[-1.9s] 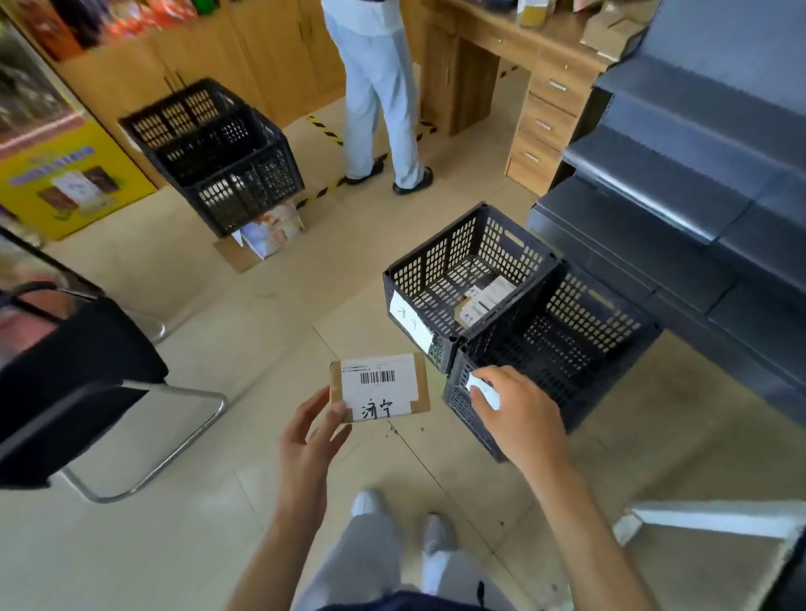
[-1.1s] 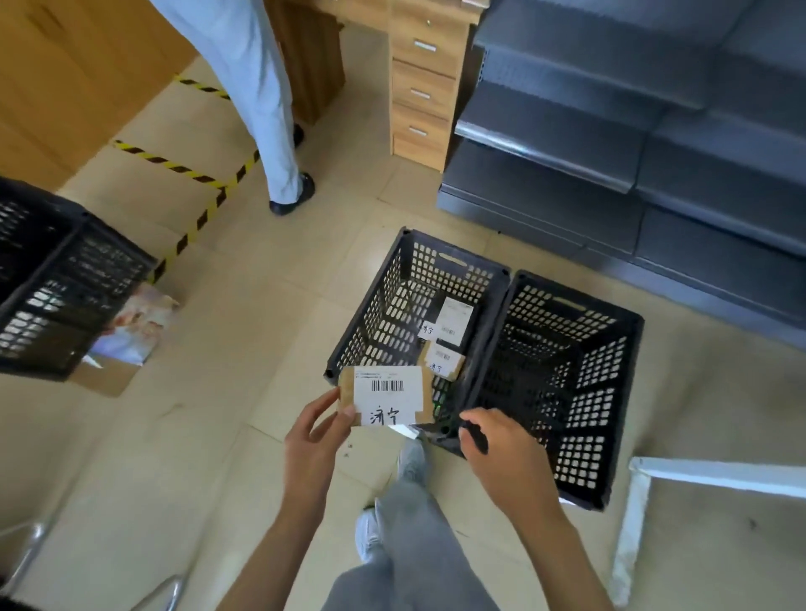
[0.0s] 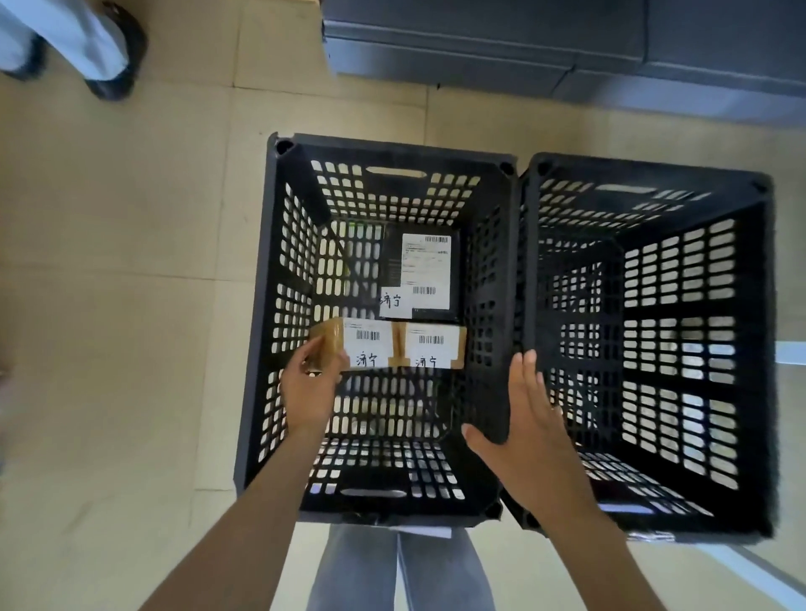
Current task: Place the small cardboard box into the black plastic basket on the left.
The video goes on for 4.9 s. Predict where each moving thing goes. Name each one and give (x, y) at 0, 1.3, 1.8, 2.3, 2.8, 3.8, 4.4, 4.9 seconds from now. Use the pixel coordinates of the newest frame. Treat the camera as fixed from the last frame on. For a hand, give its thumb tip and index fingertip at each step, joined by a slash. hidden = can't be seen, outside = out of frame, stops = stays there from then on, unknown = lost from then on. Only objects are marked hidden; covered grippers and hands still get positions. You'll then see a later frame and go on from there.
left hand: (347, 352)/(327, 337) (339, 373)/(344, 316) (365, 387)/(343, 328) outside/(357, 481) unknown
right hand: (464, 418)/(524, 351) (469, 432)/(526, 357) (495, 437)/(529, 355) outside unknown

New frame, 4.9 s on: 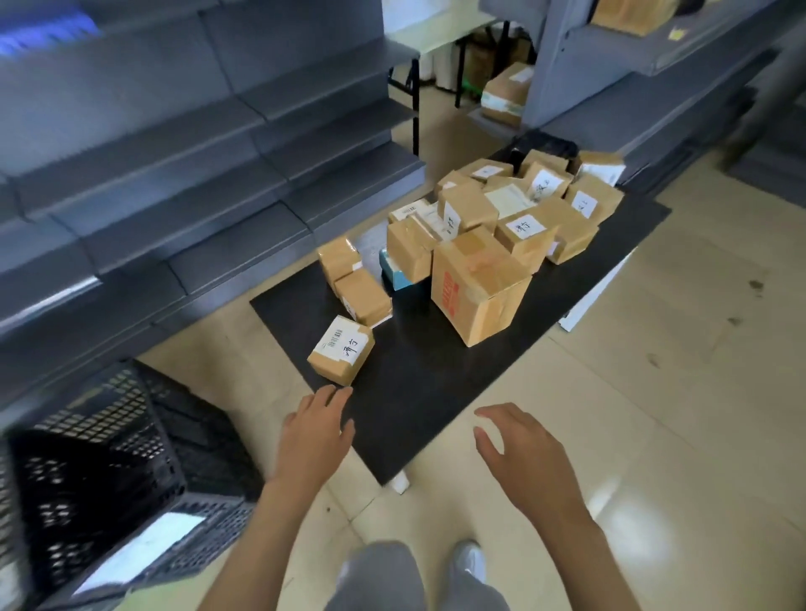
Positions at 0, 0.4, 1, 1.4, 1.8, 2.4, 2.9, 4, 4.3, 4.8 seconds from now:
small cardboard box with white label: (341, 349) (341, 349) (343, 349) (354, 338) (371, 310) (369, 284) (367, 280) (370, 326) (390, 312) (430, 306)
left hand: (351, 415)/(347, 383) (350, 375)/(335, 348) (353, 367)/(312, 344) (367, 358)/(334, 343) (391, 328)/(344, 303) (356, 290)/(322, 278) (366, 295)/(343, 292) (343, 331)/(325, 330) (367, 318)/(342, 307) (425, 311)/(392, 308)
right hand: (480, 430)/(479, 416) (458, 359)/(454, 346) (427, 309)/(420, 300) (409, 291)/(399, 286) (384, 279)/(372, 277) (390, 258)/(385, 254) (396, 263)/(401, 263) (400, 296)/(387, 281) (419, 284)/(411, 271) (457, 273)/(445, 267)

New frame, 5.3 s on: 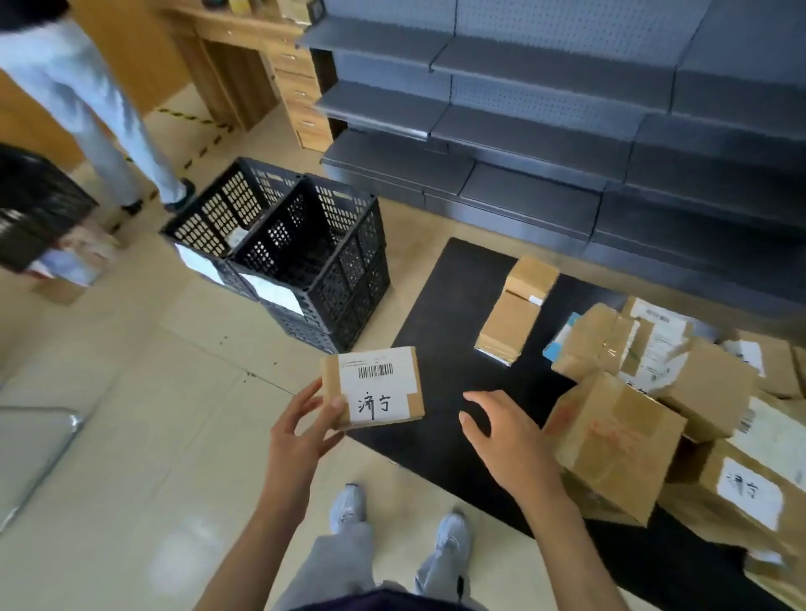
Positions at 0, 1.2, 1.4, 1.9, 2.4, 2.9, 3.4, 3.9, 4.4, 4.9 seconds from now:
small cardboard box with white label: (373, 388) (56, 279) (54, 249) (58, 197) (129, 169) (211, 183) (241, 203) (249, 213) (253, 218) (254, 219)
left hand: (339, 401)/(329, 380) (24, 292)/(19, 286) (22, 259)/(20, 255) (32, 199)/(37, 201) (111, 170)/(112, 167) (200, 180)/(199, 179) (237, 201)/(233, 199) (242, 209)/(243, 203) (240, 222)/(247, 207) (259, 227)/(261, 212)
right hand: (463, 412)/(465, 390) (142, 267)/(151, 263) (135, 241)/(141, 238) (115, 210)/(125, 211) (157, 187)/(166, 188) (224, 197)/(233, 199) (250, 216)/(271, 206) (247, 218)/(269, 207) stops

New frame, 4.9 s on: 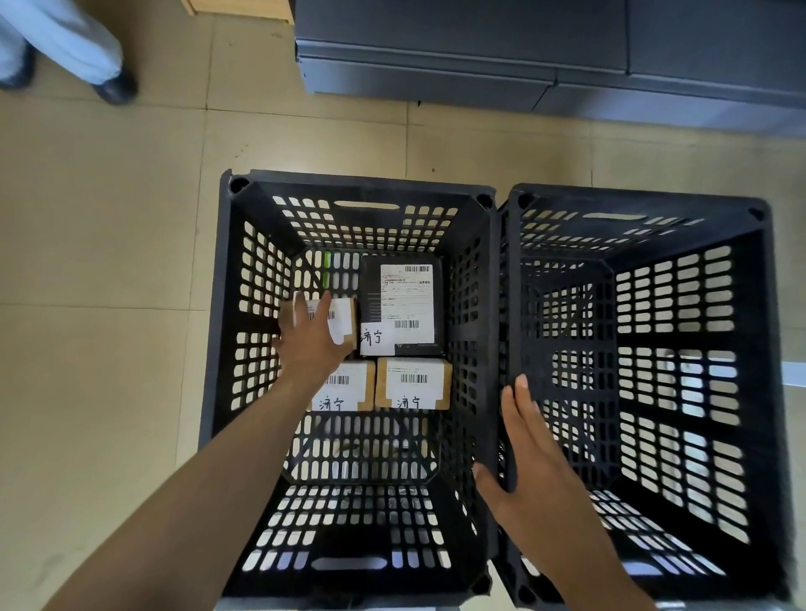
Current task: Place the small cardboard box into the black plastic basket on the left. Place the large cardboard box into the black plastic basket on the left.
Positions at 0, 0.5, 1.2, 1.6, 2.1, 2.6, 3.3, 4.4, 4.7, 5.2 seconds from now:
left hand: (355, 342)/(326, 293) (356, 349)/(337, 297) (299, 448)/(284, 373) outside/(186, 588) unknown
right hand: (472, 463)/(510, 380) (466, 466)/(508, 382) (489, 467)/(528, 384) outside/(679, 559) unknown

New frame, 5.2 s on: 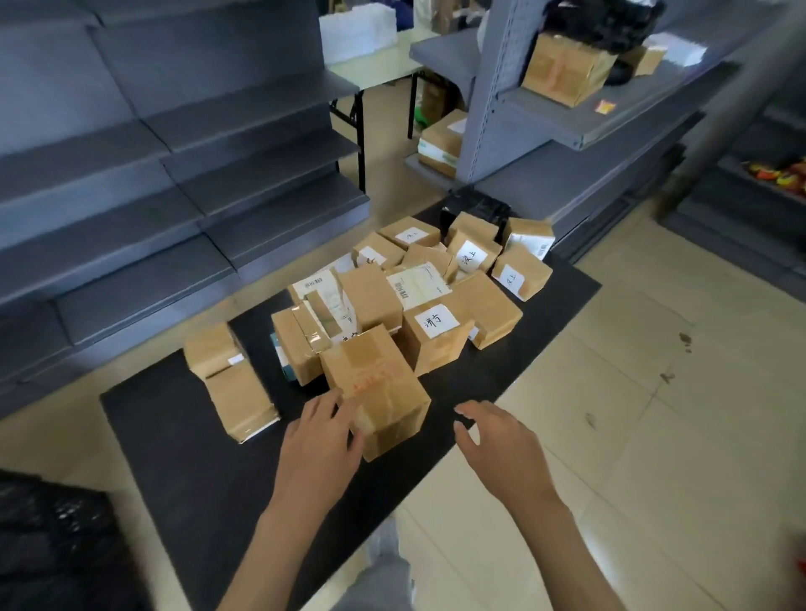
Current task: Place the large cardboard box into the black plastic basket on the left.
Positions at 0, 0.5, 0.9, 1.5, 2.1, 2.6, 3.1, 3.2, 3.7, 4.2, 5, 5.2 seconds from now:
large cardboard box with two labels: (429, 316) (429, 316) (429, 316) (429, 301) (437, 257) (432, 281) (425, 301) stops
cardboard box with full-face shipping label: (369, 299) (369, 299) (369, 299) (369, 299) (369, 299) (369, 299) (369, 299) (369, 299) (360, 293) (367, 272) (365, 294) (360, 303)
left hand: (359, 430)/(358, 400) (409, 346)/(408, 325) (429, 334)/(419, 318) (445, 323)/(422, 305) (449, 287)/(418, 269) (447, 310)/(420, 294) (436, 324)/(418, 308) (435, 324)/(421, 304) (382, 292)/(367, 278) (385, 261)/(356, 248) (356, 281)/(322, 282) (341, 296)/(310, 291)
right hand: (456, 419)/(455, 403) (466, 330)/(462, 327) (463, 303)/(465, 306) (454, 312)/(442, 294) (468, 265)/(461, 242) (462, 293)/(455, 272) (453, 311)/(446, 291) (452, 312)/(447, 293) (455, 300)/(450, 283) (438, 270)/(429, 260) (384, 312)/(374, 250) (382, 311)/(367, 262)

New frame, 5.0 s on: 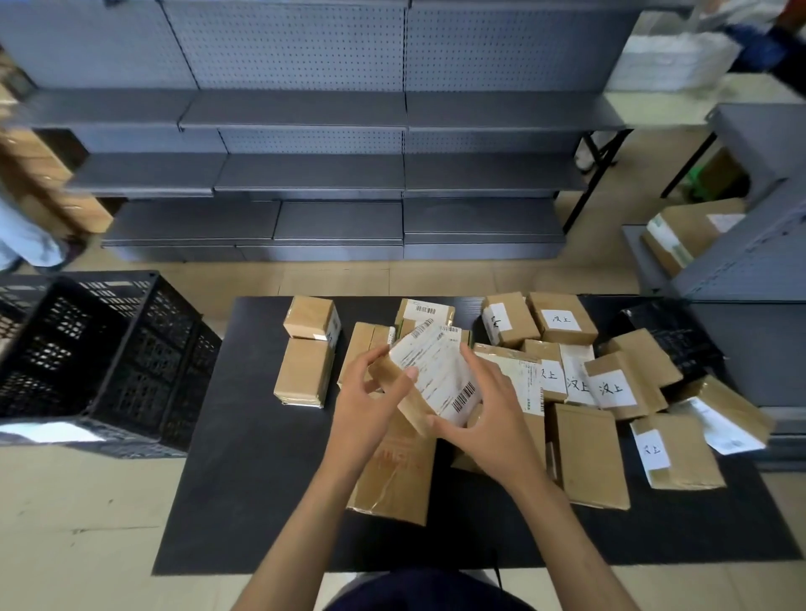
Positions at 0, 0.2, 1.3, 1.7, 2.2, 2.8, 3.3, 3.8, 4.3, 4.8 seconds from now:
cardboard box with full-face shipping label: (428, 375) (416, 381) (354, 400) (350, 409) (381, 393) (444, 372) (412, 413) (253, 500) outside outside
left hand: (414, 366)/(390, 341) (391, 370)/(370, 344) (313, 407)/(293, 369) (327, 429)/(293, 377) (364, 420)/(332, 368) (438, 400)/(418, 353) (409, 446)/(379, 407) (223, 571)/(183, 526) outside outside
right hand: (423, 414)/(463, 341) (417, 414)/(444, 350) (323, 450)/(375, 374) (352, 445)/(378, 389) (403, 420)/(410, 374) (483, 390)/(484, 352) (455, 426)/(450, 388) (280, 511)/(273, 465) outside outside

